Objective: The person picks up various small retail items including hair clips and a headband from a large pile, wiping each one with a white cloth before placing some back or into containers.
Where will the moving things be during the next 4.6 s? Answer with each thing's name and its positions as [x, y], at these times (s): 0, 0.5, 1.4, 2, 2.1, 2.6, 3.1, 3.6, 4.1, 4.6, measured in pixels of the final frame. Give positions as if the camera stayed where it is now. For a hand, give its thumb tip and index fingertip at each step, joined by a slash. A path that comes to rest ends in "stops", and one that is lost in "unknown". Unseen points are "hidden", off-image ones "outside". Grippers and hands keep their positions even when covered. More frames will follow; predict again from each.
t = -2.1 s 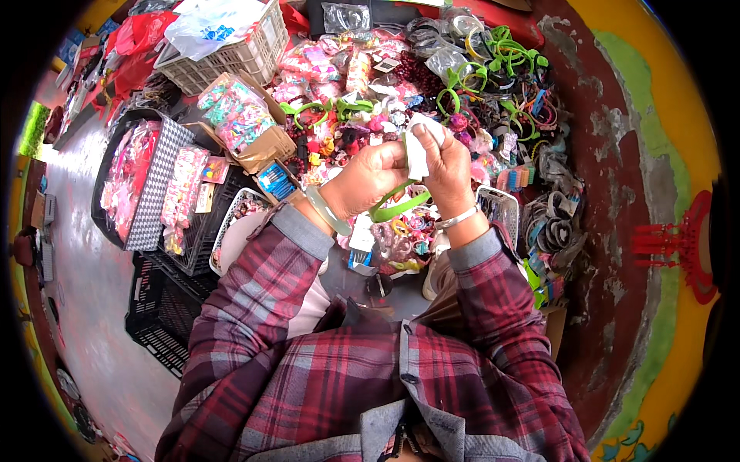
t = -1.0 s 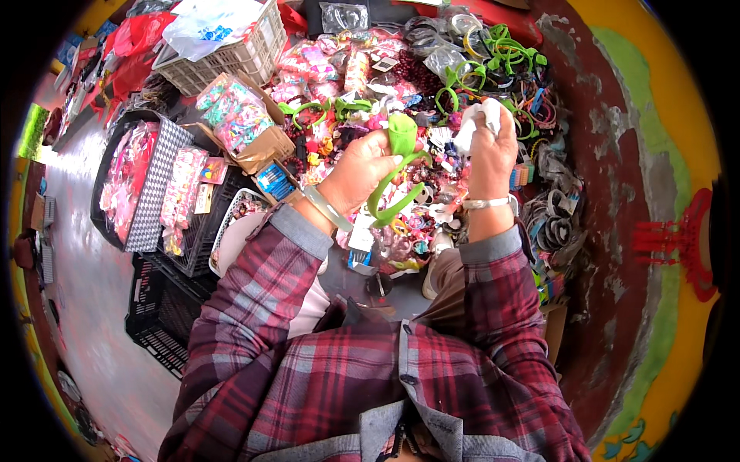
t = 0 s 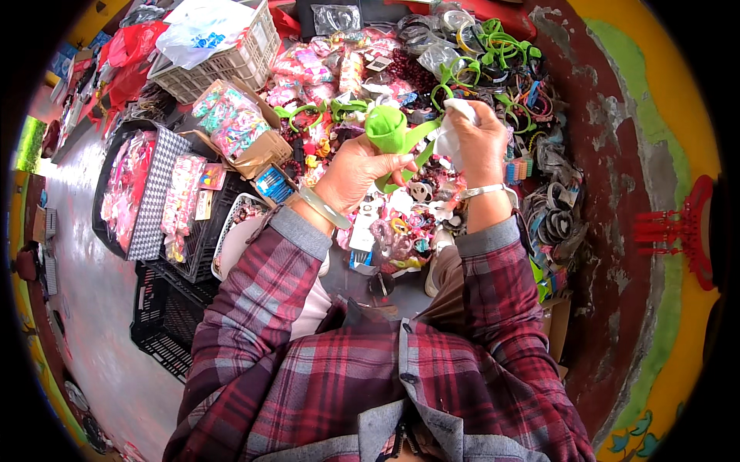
green plush headband with ears: [395, 143] [401, 143] [403, 148] [401, 155] [397, 156] [395, 144] [381, 151] [395, 169] [392, 140] [395, 124]
white cloth: [453, 127] [441, 130] [432, 133] [429, 136] [412, 136] [415, 140] [421, 123] [406, 120] [426, 111] [471, 107]
left hand: [406, 158]/[411, 149] [407, 158]/[414, 151] [407, 170]/[414, 169] [408, 174]/[414, 170] [407, 175]/[412, 170] [403, 166]/[408, 161] [386, 152]/[398, 126] [412, 175]/[423, 139] [403, 161]/[409, 127] [403, 161]/[402, 112]
right hand: [451, 108]/[455, 104] [439, 121]/[441, 116] [424, 127]/[428, 129] [426, 124]/[424, 123] [420, 129]/[418, 125] [419, 135]/[425, 133] [421, 129]/[423, 112] [418, 131]/[415, 117] [438, 123]/[438, 106] [475, 109]/[476, 98]

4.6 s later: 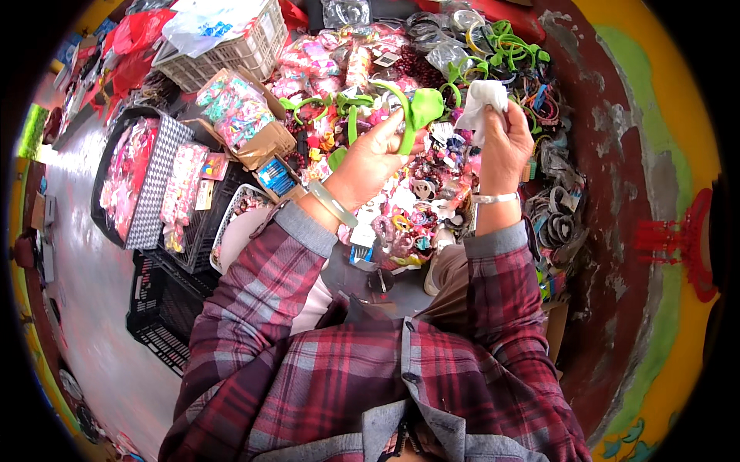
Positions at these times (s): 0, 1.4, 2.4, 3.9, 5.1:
green plush headband with ears: [405, 120] [381, 122] [390, 102] [369, 125] [411, 153]
white cloth: [481, 106] [422, 121] [403, 152] [387, 167] [494, 132]
left hand: [411, 158]/[411, 108] [368, 97]/[379, 84] [394, 115]/[410, 114] [363, 95]/[380, 103] [408, 128]/[410, 137]
right hand: [485, 109]/[487, 98] [434, 122]/[428, 117] [392, 140]/[391, 141] [386, 162]/[375, 163] [511, 118]/[492, 115]

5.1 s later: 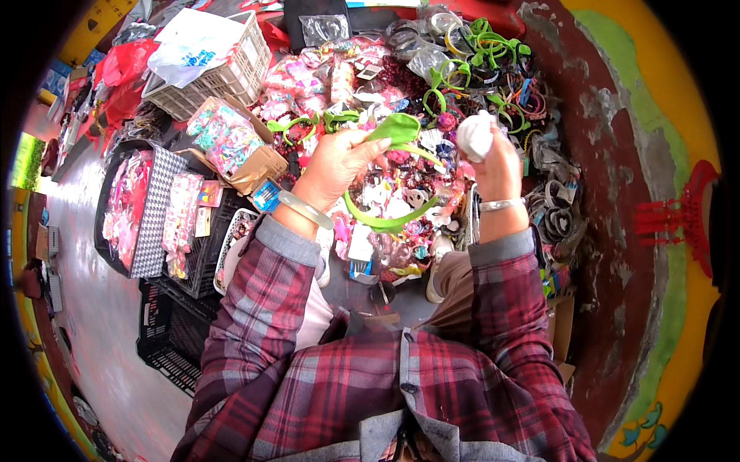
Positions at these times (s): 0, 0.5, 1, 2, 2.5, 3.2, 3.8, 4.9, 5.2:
green plush headband with ears: [391, 167] [383, 166] [400, 171] [404, 182] [386, 172] [408, 185] [405, 187] [394, 219] [419, 187]
white cloth: [475, 136] [452, 124] [423, 134] [428, 142] [509, 117] [424, 152] [419, 159] [398, 148] [414, 151]
left hand: [385, 143]/[389, 152] [382, 139]/[395, 133] [400, 159]/[407, 167] [411, 169]/[417, 168] [375, 145]/[382, 145] [397, 153]/[399, 168] [391, 153]/[392, 163] [393, 156]/[411, 153] [411, 184]/[417, 182]
right hand: [491, 120]/[472, 120] [479, 116]/[457, 111] [421, 153]/[417, 129] [430, 124]/[429, 133] [528, 107]/[507, 104] [418, 160]/[431, 158] [422, 162]/[430, 161] [398, 162]/[402, 142] [417, 139]/[416, 150]

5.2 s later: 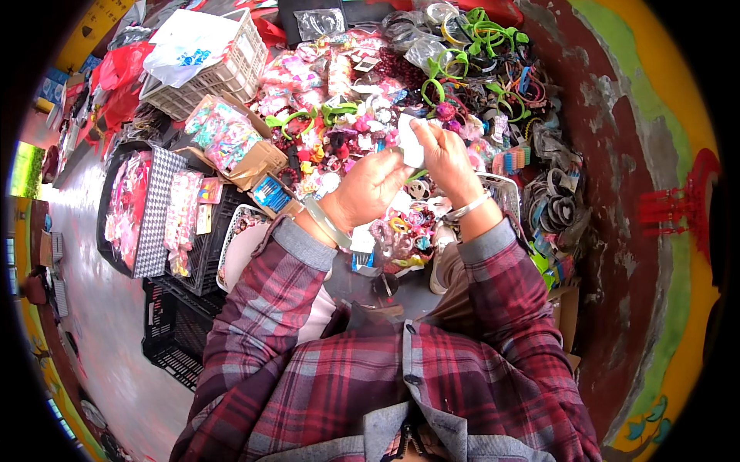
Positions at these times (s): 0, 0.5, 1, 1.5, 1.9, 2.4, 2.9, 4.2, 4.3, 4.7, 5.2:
green plush headband with ears: [416, 176] [398, 171] [401, 175] [403, 179] [406, 203] [391, 152] [405, 151] [404, 172] [404, 171] [377, 140] [329, 96]
white cloth: [410, 140] [437, 135] [409, 145] [428, 133] [408, 143] [486, 109] [426, 137] [409, 167] [408, 167] [443, 135] [440, 124]
left hand: [408, 173]/[414, 171] [394, 152]/[406, 145] [407, 179]/[422, 173] [407, 161]/[420, 141] [410, 178]/[426, 165] [385, 145]/[385, 119] [391, 140]/[397, 142] [390, 152]/[395, 165] [390, 153]/[394, 165] [351, 127]/[352, 138] [300, 102]/[310, 93]
right hand: [413, 127]/[413, 139] [439, 127]/[431, 120] [415, 125]/[403, 133] [440, 127]/[428, 125] [415, 121]/[407, 130] [496, 104]/[487, 95] [438, 143]/[441, 141] [420, 158]/[422, 149] [419, 160]/[421, 150] [461, 134]/[465, 133] [459, 123]/[463, 103]

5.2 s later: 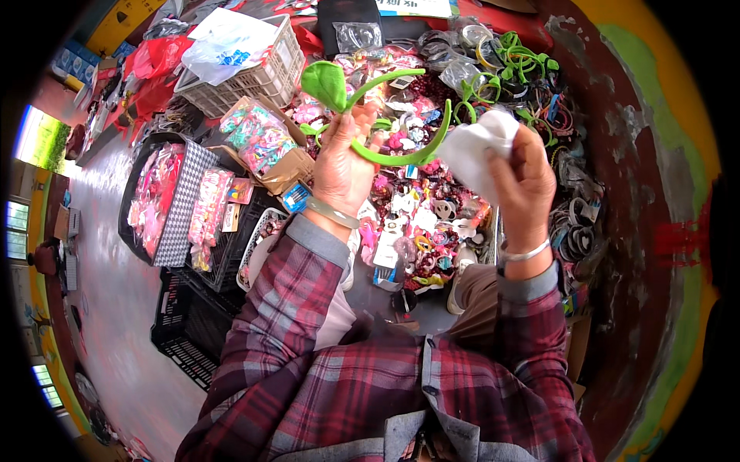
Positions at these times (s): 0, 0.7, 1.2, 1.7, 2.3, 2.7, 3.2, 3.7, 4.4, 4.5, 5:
green plush headband with ears: [372, 113] [441, 140] [456, 148] [467, 155] [463, 159] [463, 159] [462, 161] [460, 170] [459, 165] [431, 170] [404, 122]
white cloth: [476, 150] [421, 152] [433, 145] [439, 138] [432, 147] [433, 147] [433, 148] [472, 129] [430, 150] [445, 140] [513, 163]
left hand: [345, 116]/[354, 108] [402, 140]/[435, 141] [414, 152]/[433, 142] [419, 156]/[438, 152] [421, 163]/[428, 156] [425, 167]/[434, 158] [424, 172]/[430, 167] [437, 181]/[439, 178] [425, 172]/[428, 164] [412, 167]/[417, 161] [379, 131]/[380, 131]
right hand: [494, 151]/[499, 132] [423, 156]/[423, 133] [433, 155]/[430, 142] [440, 162]/[434, 150] [437, 167]/[428, 160] [443, 164]/[434, 156] [437, 166]/[431, 161] [469, 144]/[468, 134] [437, 165]/[432, 158] [460, 147]/[458, 138] [530, 151]/[519, 138]

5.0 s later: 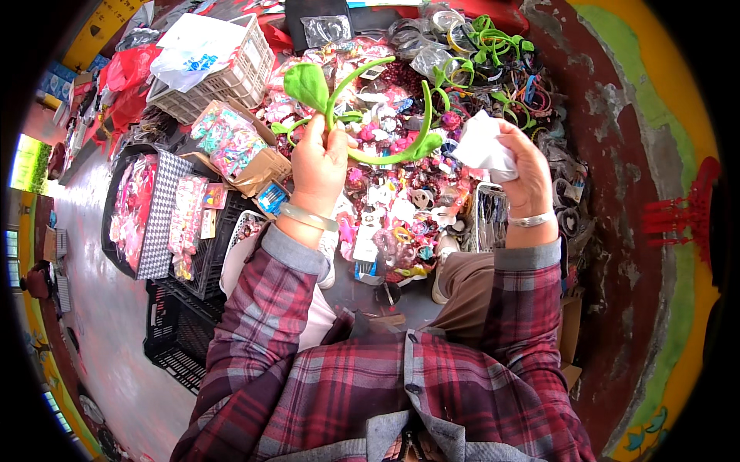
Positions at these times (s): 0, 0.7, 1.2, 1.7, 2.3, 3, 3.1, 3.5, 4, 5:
green plush headband with ears: [365, 113] [445, 173] [433, 205] [437, 193] [432, 216] [405, 225] [404, 228] [404, 227] [405, 227] [403, 126]
white cloth: [484, 147] [434, 122] [448, 118] [404, 143] [532, 114] [433, 144] [428, 144] [443, 140] [436, 141] [446, 135]
left hand: [339, 126]/[342, 125] [394, 151]/[402, 146] [414, 193]/[426, 184] [406, 178]/[409, 180] [401, 191]/[413, 175] [389, 172]/[401, 156] [391, 177]/[402, 166] [400, 181]/[412, 168] [397, 177]/[410, 165] [399, 156]/[401, 162]
right hand: [502, 134]/[489, 121] [447, 130]/[447, 117] [457, 119]/[458, 113] [401, 151]/[413, 134] [544, 110]/[540, 103] [433, 149]/[424, 129] [422, 150]/[419, 130] [438, 127]/[430, 124] [430, 140]/[424, 132] [465, 132]/[446, 126]

